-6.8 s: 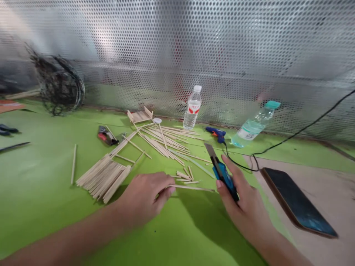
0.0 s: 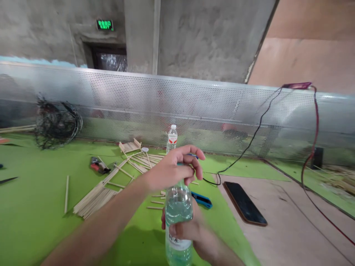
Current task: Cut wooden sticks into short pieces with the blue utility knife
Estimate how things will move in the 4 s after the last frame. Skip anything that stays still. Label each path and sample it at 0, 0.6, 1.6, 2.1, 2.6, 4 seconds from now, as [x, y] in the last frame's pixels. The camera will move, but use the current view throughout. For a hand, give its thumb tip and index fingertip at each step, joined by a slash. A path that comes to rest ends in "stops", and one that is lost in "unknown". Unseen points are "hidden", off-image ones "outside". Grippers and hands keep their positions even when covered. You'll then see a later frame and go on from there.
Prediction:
blue utility knife: [199, 199] [199, 199] [199, 199] [199, 199] [199, 199] [176, 186]
green-tinted water bottle: hidden [181, 217] [183, 227] [187, 196] [213, 152] [206, 153]
teal bottle cap: hidden hidden [186, 167] [198, 158] [218, 137] [212, 140]
thin wooden stick: [156, 208] [156, 208] [156, 208] [156, 208] [156, 208] [159, 194]
left hand: [196, 173]/[204, 161] [202, 155]/[199, 169] [209, 172]/[195, 175] [185, 153]/[186, 158] [156, 193]/[161, 194] [155, 211]/[154, 221]

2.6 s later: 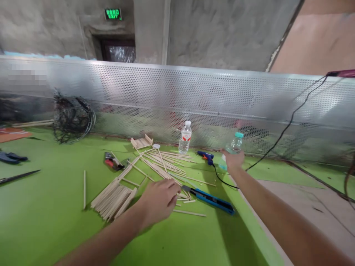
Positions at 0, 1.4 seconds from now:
thin wooden stick: [189, 213] [184, 203]
left hand: [173, 195]/[177, 196] [172, 214]/[171, 224]
right hand: [229, 145]/[233, 144] [211, 199]/[211, 198]

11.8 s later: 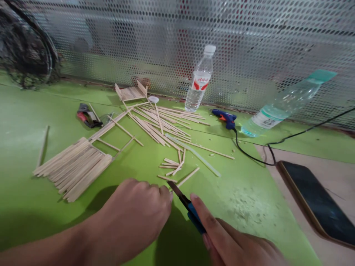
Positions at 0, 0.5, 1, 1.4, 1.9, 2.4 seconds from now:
blue utility knife: hidden hidden [186, 208] [193, 213] [188, 210] [192, 212]
left hand: [151, 205]/[154, 212] [149, 210]/[155, 213] [147, 210]/[155, 214] [148, 213]/[154, 215] [157, 209]/[155, 214] [172, 200]/[161, 217]

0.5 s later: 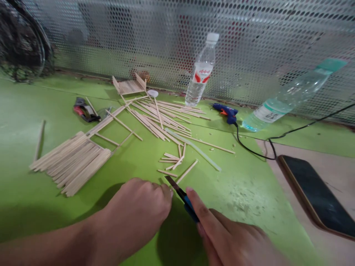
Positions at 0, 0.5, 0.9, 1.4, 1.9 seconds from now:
blue utility knife: hidden [185, 202] [192, 207] [188, 204] [191, 206]
left hand: [148, 204]/[154, 207] [146, 205]/[154, 208] [147, 207]/[154, 209] [156, 203]/[154, 208] [171, 194]/[161, 211]

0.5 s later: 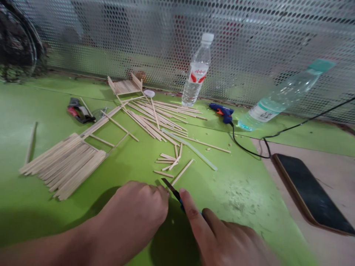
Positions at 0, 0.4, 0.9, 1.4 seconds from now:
blue utility knife: [182, 202] [188, 207] [184, 204] [187, 206]
left hand: [142, 206]/[151, 209] [144, 209]/[150, 210] [153, 204]/[151, 209] [167, 194]/[157, 212]

